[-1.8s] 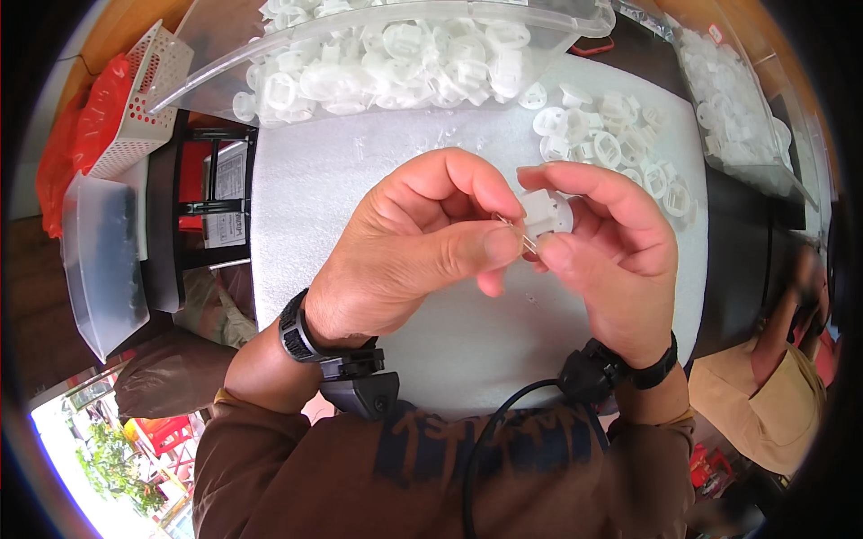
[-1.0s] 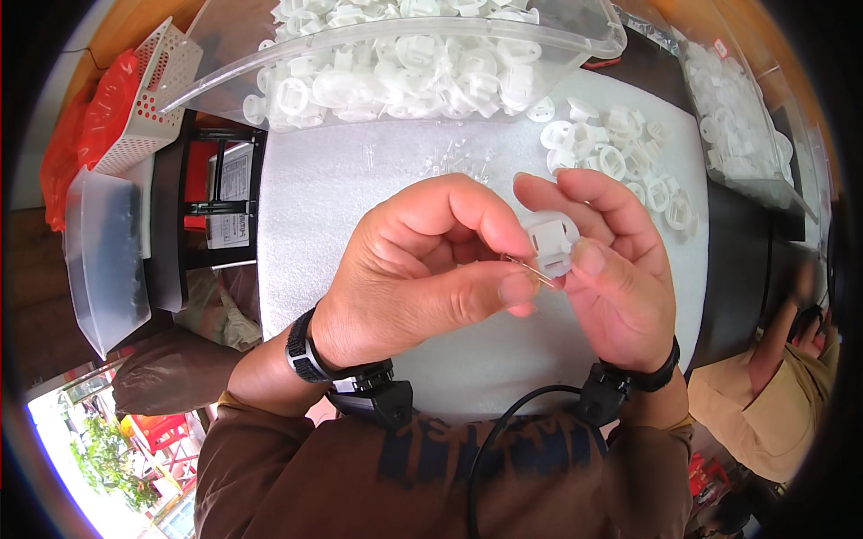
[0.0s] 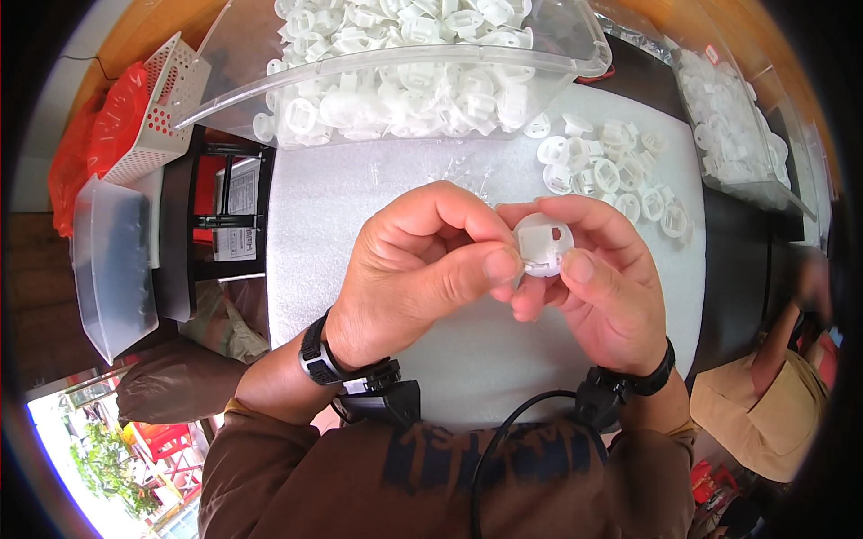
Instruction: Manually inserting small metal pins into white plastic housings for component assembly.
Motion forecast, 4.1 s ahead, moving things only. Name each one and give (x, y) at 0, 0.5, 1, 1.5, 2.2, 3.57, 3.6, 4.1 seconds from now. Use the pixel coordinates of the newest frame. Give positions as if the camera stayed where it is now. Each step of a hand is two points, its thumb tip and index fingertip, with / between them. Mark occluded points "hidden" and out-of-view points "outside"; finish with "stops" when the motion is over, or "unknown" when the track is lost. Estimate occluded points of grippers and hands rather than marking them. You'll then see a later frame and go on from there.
white plastic housing: (542, 245) (547, 246) (546, 253) (551, 260) (556, 261) (553, 281) (550, 284) (549, 268)
small metal pins (wire-legged component): (525, 261) (529, 267) (529, 270) (534, 278) (538, 281) (528, 292) (528, 295) (528, 273)
left hand: (500, 264)/(495, 246) (507, 276)/(508, 256) (514, 284)/(507, 267) (515, 295)/(510, 279) (516, 298)/(505, 277) (501, 302)/(511, 282) (502, 303)/(512, 284) (517, 291)/(510, 267)
right hand: (579, 253)/(535, 204) (585, 266)/(554, 208) (575, 283)/(559, 217) (569, 300)/(565, 230) (560, 300)/(567, 237) (544, 340)/(561, 246) (543, 340)/(559, 249) (530, 328)/(553, 232)

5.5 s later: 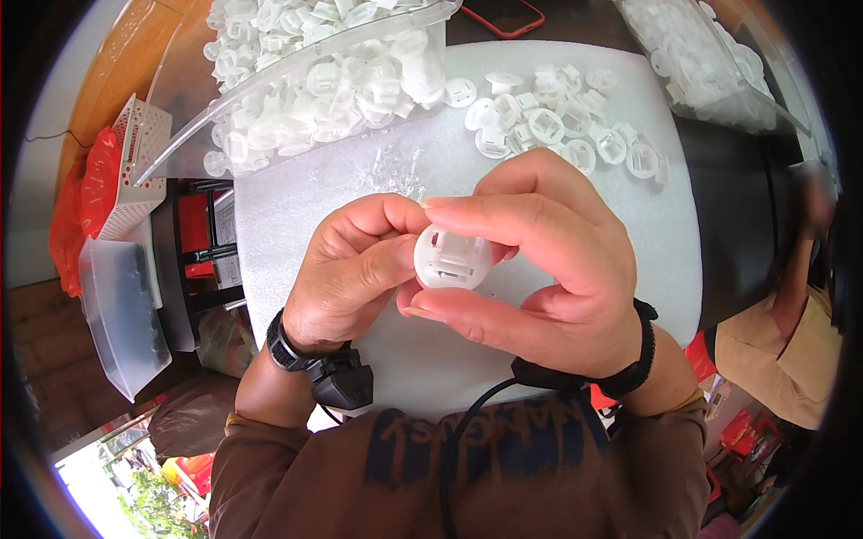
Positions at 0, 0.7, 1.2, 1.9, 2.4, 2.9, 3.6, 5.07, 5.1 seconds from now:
white plastic housing: (452, 257) (440, 248) (455, 236) (453, 258) (444, 264) (465, 244) (476, 242) (474, 250) (472, 255)
small metal pins (wire-legged component): hidden (419, 250) (433, 247) hidden hidden (410, 255) (432, 261) hidden hidden
left hand: (416, 239)/(437, 221) (406, 260)/(399, 232) (414, 261)/(401, 234) (413, 277)/(409, 267) (431, 289)/(417, 284) (378, 275)/(384, 286) (375, 257)/(420, 309) (418, 280)/(428, 304) (421, 279)/(429, 306)
right hand: (439, 300)/(436, 209) (455, 295)/(439, 203) (467, 288)/(447, 201) (465, 300)/(436, 221) (466, 317)/(437, 226) (485, 297)/(450, 188) (500, 301)/(457, 184) (494, 309)/(452, 209) (492, 310)/(450, 213)

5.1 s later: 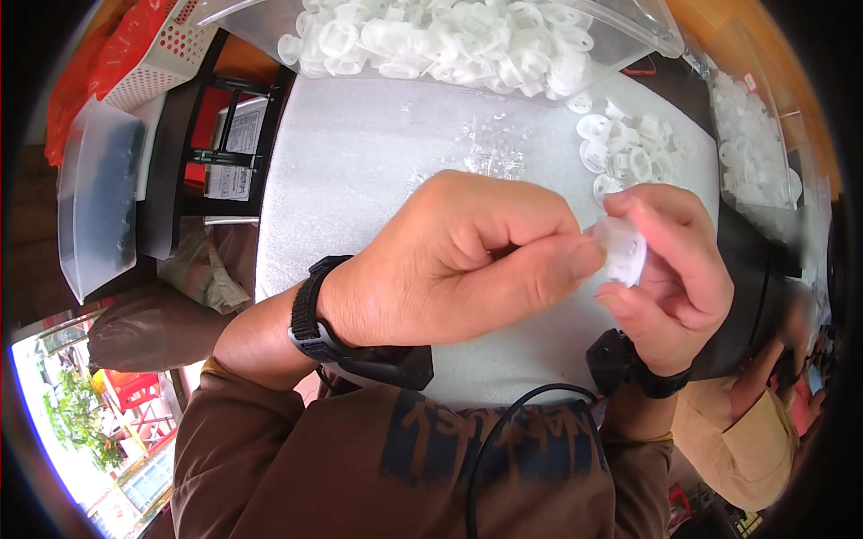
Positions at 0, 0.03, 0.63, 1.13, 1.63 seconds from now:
white plastic housing: (619, 251) (614, 253) (611, 251) (602, 246) (607, 236)
left hand: (561, 260)/(549, 286) (563, 260)/(550, 288) (557, 229)/(550, 236) (555, 228)/(543, 240) (555, 240)/(554, 235)
right hand: (602, 308)/(627, 209) (599, 308)/(624, 211) (588, 291)/(627, 207) (581, 287)/(609, 207) (599, 299)/(614, 196)

